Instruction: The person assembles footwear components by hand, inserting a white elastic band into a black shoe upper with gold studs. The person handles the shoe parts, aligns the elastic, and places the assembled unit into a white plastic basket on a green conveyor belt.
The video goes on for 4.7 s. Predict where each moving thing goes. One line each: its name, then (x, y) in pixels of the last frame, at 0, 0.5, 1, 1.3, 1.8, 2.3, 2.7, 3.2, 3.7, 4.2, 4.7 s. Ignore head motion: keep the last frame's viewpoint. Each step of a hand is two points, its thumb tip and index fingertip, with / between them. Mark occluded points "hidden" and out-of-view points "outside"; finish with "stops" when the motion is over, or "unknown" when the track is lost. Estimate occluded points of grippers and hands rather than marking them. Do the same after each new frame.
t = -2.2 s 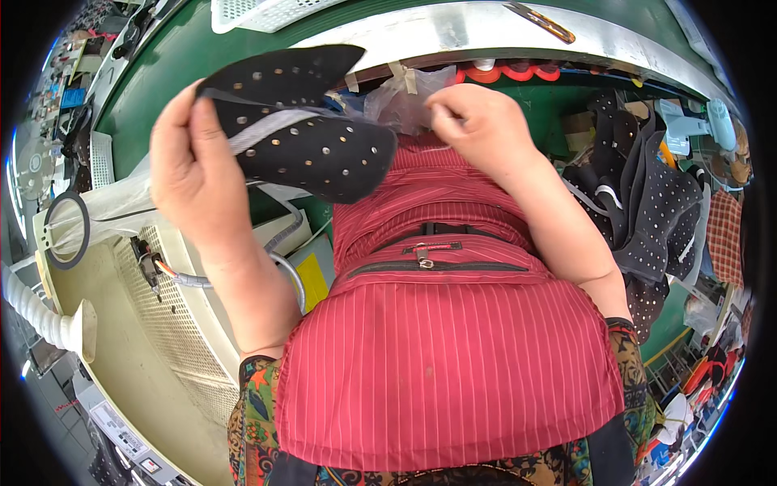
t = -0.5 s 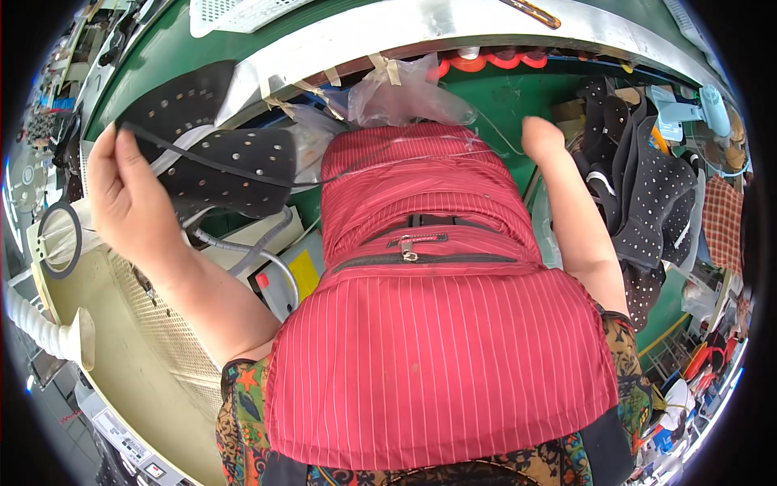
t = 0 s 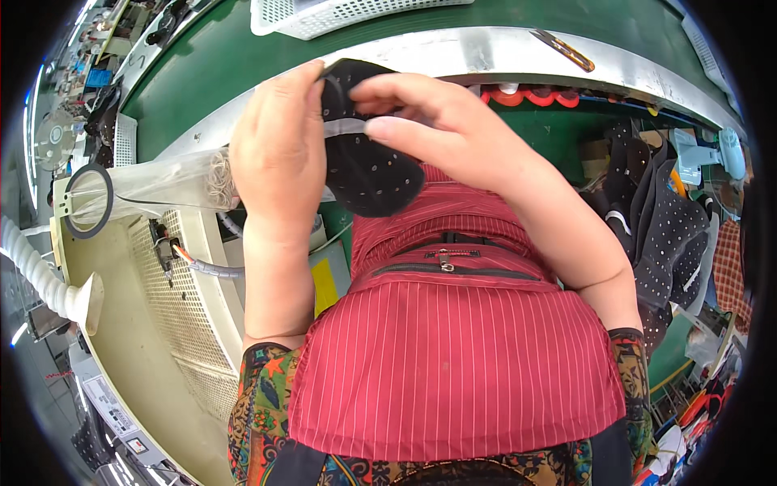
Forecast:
black studded shoe upper: (362, 143) (326, 138) (381, 160) (387, 177) (387, 171) (385, 165) (380, 165) (382, 165) (376, 164) stops
thin black tape strip: (338, 87) (376, 109) (388, 139) (369, 127) (374, 120) (373, 104) (368, 110) (369, 112) (360, 119) (357, 118) (345, 122)
left hand: (317, 87)/(318, 64) (275, 98)/(282, 90) (342, 116)/(341, 110) (354, 122)/(350, 112) (359, 124)/(359, 109) (363, 116)/(364, 103) (345, 118)/(349, 105) (346, 122)/(357, 108) (331, 123)/(335, 122) (309, 124)/(317, 125) (289, 134)/(293, 122)
right hand: (370, 123)/(360, 106) (475, 157)/(464, 151) (435, 140)/(433, 115) (386, 153)/(386, 123) (390, 132)/(388, 136) (391, 107)/(381, 110) (393, 117)/(393, 121) (392, 120)/(397, 118) (394, 131)/(402, 128) (401, 120)/(407, 120) (388, 122)/(389, 115)

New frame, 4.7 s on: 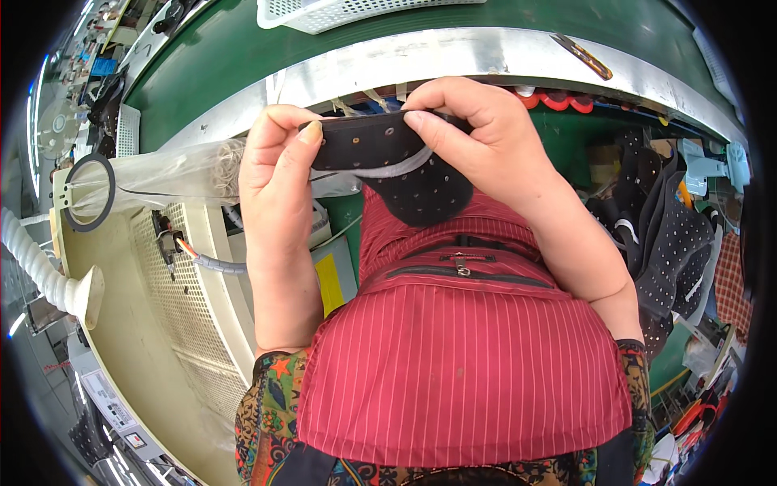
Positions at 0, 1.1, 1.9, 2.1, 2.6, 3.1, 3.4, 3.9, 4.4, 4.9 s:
black studded shoe upper: (395, 162) (392, 171) (399, 174) (394, 173) (406, 171) (392, 181) (387, 179) (377, 178) (393, 176) (385, 177)
thin black tape strip: (367, 120) (394, 136) (394, 134) (390, 136) (392, 139) (388, 142) (390, 131) (386, 132) (388, 136) (384, 142)
left hand: (306, 131)/(311, 118) (363, 160)/(381, 137) (359, 168)/(384, 137) (346, 172)/(376, 142) (371, 157)/(379, 152) (378, 167)/(395, 138) (385, 154)/(396, 128) (380, 146)/(388, 122) (381, 162)/(395, 135) (378, 155)/(387, 129)
right hand: (412, 122)/(412, 115) (430, 136)/(429, 121) (417, 116)/(418, 107) (416, 122)/(418, 117) (412, 131)/(419, 133) (407, 133)/(414, 121) (411, 127)/(423, 110) (413, 151)/(422, 141) (402, 121)/(417, 116) (401, 139)/(412, 128)

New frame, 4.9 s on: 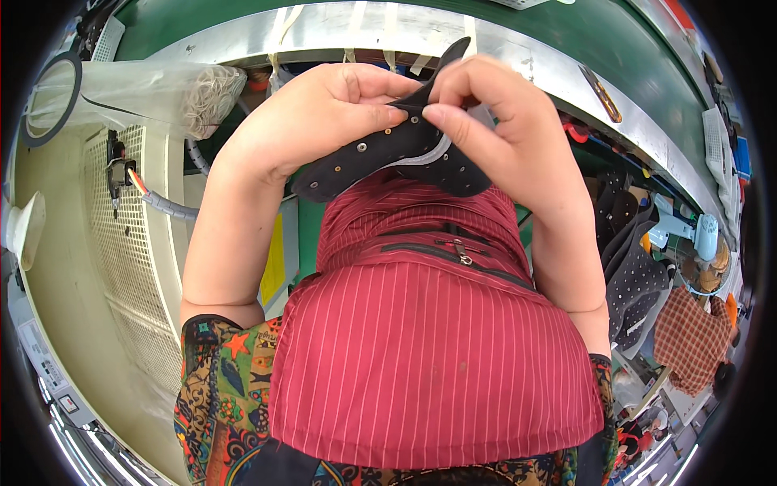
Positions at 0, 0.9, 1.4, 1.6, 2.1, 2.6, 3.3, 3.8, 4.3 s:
black studded shoe upper: (398, 143) (389, 137) (398, 138) (399, 138) (395, 136) (399, 137) (400, 147) (406, 127) (411, 124)
thin black tape strip: (410, 106) (400, 97) (407, 91) (405, 90) (396, 102) (399, 92) (405, 101) (424, 74) (412, 88)
left hand: (396, 118)/(408, 95) (379, 104)/(400, 78) (378, 112)/(400, 92) (381, 113)/(406, 92) (370, 113)/(394, 87) (378, 118)/(402, 96) (389, 112)/(398, 94) (390, 102)/(406, 84) (387, 95)/(406, 78)
right hand: (440, 109)/(452, 101) (431, 107)/(449, 103) (433, 89)/(449, 89) (432, 86)/(449, 86) (431, 98)/(443, 94) (426, 86)/(443, 83) (430, 107)/(425, 99) (458, 75)/(466, 72) (452, 89)/(459, 85)

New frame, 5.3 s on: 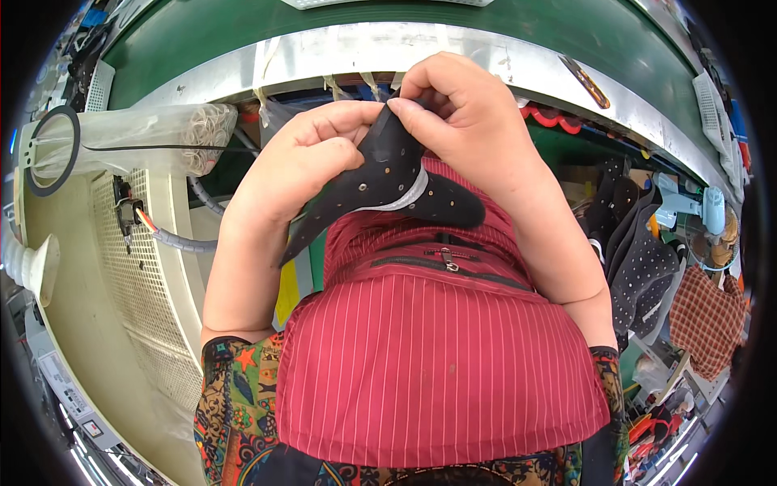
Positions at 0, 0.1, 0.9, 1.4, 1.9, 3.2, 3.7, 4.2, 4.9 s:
black studded shoe upper: (391, 180) (390, 185) (395, 156) (397, 165) (403, 159) (409, 137) (422, 141) (412, 152) (423, 153)
thread snips with orange handle: (588, 83) (588, 83) (588, 83) (588, 83) (588, 83) (578, 77) (566, 72) (453, 99) (497, 78)
thin black tape strip: (384, 112) (383, 115) (397, 102) (395, 113) (392, 117) (416, 97) (428, 108) (416, 112) (411, 109)
left hand: (371, 142)/(400, 117) (378, 137)/(391, 126) (373, 135)/(389, 109) (377, 142)/(395, 118) (387, 132)/(395, 118) (381, 103)/(392, 100) (386, 109)/(393, 97) (382, 111)/(390, 101) (385, 120)/(387, 111)
right hand: (405, 108)/(416, 100) (400, 112)/(411, 103) (424, 92)/(427, 85) (416, 101)/(424, 95) (419, 117)/(427, 109) (581, 86)/(590, 76) (570, 75)/(553, 53) (464, 123)/(463, 84) (492, 118)/(498, 82)

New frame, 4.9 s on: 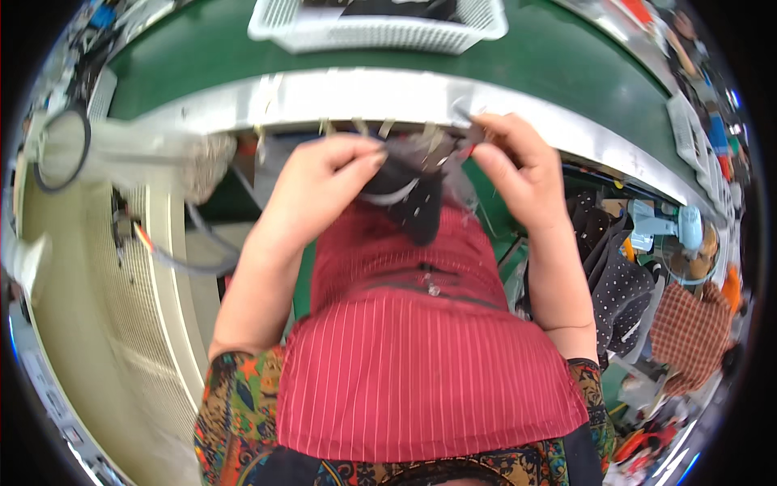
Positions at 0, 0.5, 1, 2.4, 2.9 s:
black studded shoe upper: (407, 192) (380, 186) (345, 123) (243, 65) (426, 214)
thread snips with orange handle: (471, 125) (491, 145) (506, 160) hidden hidden
thin black tape strip: (397, 152) (393, 150) (330, 84) hidden hidden
left hand: (375, 163)/(377, 154) (346, 143)/(352, 134) (283, 99)/(291, 80) (135, 62)/(137, 54) (455, 196)/(474, 188)
right hand: (466, 160)/(472, 128) (441, 169)/(440, 151) (479, 159)/(484, 150) (483, 210)/(490, 201) (501, 248)/(533, 189)

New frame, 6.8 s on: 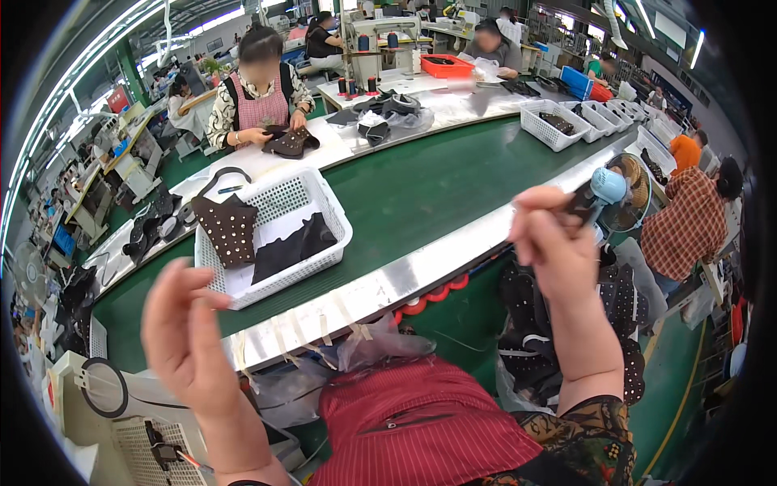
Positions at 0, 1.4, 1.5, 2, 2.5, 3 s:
thread snips with orange handle: hidden (409, 282) (409, 284) (476, 279) hidden hidden
left hand: (195, 303)/(169, 255) (323, 445)/(326, 430) (322, 448)/(326, 434) (362, 378)/(368, 363) (377, 372)/(380, 366) (381, 368)/(384, 364)
right hand: (534, 215)/(517, 197) (399, 290)/(396, 289) (398, 292)/(396, 290) (468, 282)/(465, 284) (636, 364)/(637, 363) (599, 414)/(585, 423)

